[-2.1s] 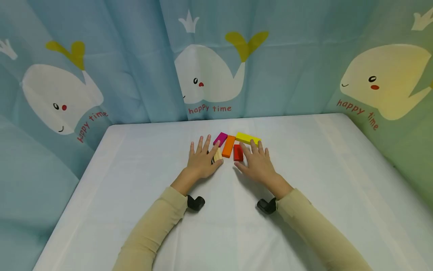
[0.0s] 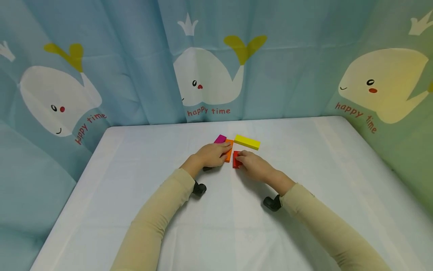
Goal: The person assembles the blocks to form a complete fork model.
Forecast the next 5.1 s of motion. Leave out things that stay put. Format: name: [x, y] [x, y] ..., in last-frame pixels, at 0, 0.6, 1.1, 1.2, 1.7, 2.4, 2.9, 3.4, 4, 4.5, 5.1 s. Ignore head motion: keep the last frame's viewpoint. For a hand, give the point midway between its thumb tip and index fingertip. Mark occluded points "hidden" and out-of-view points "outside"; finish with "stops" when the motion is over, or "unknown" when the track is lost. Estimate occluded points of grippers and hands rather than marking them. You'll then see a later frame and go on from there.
red block: [237, 160] [238, 163] [239, 164] [239, 165] [239, 167] [240, 170] [239, 174] [239, 178] stops
right hand: [246, 163] [246, 167] [248, 169] [248, 169] [249, 171] [250, 175] [249, 178] [249, 182] [249, 185] stops

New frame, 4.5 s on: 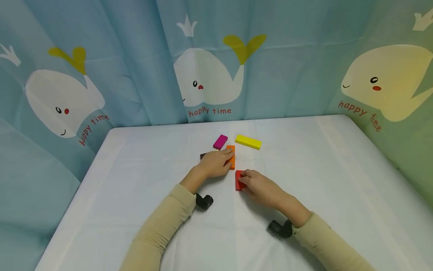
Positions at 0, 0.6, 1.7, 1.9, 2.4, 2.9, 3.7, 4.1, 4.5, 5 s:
red block: [240, 181] [240, 181] [238, 185] [237, 186] [235, 188] [233, 190] stops
orange block: [231, 157] [230, 158] [230, 161] [231, 162] [231, 163] [231, 165] stops
left hand: [241, 158] [241, 159] [241, 162] [240, 162] [241, 164] [241, 166] [242, 169] stops
right hand: [250, 186] [250, 187] [247, 191] [246, 192] [245, 195] [244, 197] stops

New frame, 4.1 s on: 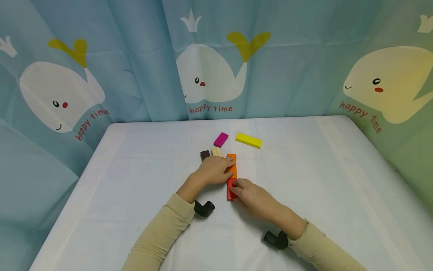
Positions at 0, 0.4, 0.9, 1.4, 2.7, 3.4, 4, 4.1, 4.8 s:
right hand: [242, 195] [241, 195] [242, 195] [243, 190] [246, 166] [251, 155] [255, 148] [256, 147] [263, 143]

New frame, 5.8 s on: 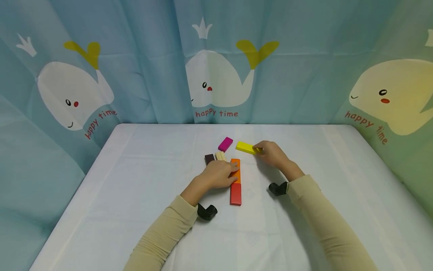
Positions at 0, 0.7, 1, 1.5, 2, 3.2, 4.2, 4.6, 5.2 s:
yellow block: [249, 148] [244, 151] [243, 151] [242, 152] [239, 153] [236, 154] stops
right hand: [264, 151] [259, 153] [259, 153] [257, 154] [255, 155] [251, 156] stops

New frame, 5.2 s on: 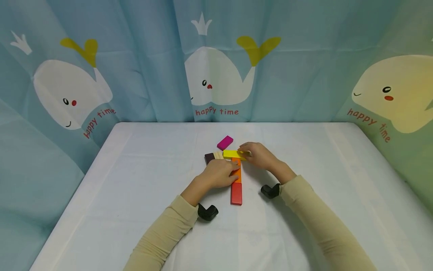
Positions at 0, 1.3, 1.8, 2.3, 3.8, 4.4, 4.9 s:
magenta block: [225, 143] [224, 143] [224, 143] [226, 142] [232, 141] [234, 140] [237, 140]
right hand: [249, 154] [236, 146] [234, 147] [236, 146] [240, 146] [243, 146] [246, 145]

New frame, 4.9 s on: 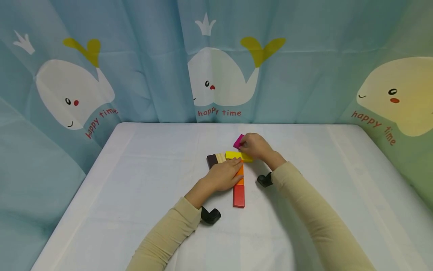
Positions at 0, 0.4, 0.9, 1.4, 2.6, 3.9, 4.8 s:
magenta block: [240, 142] [242, 142] [246, 142] [248, 144] stops
right hand: [249, 147] [252, 148] [255, 148] [258, 149] [260, 151] stops

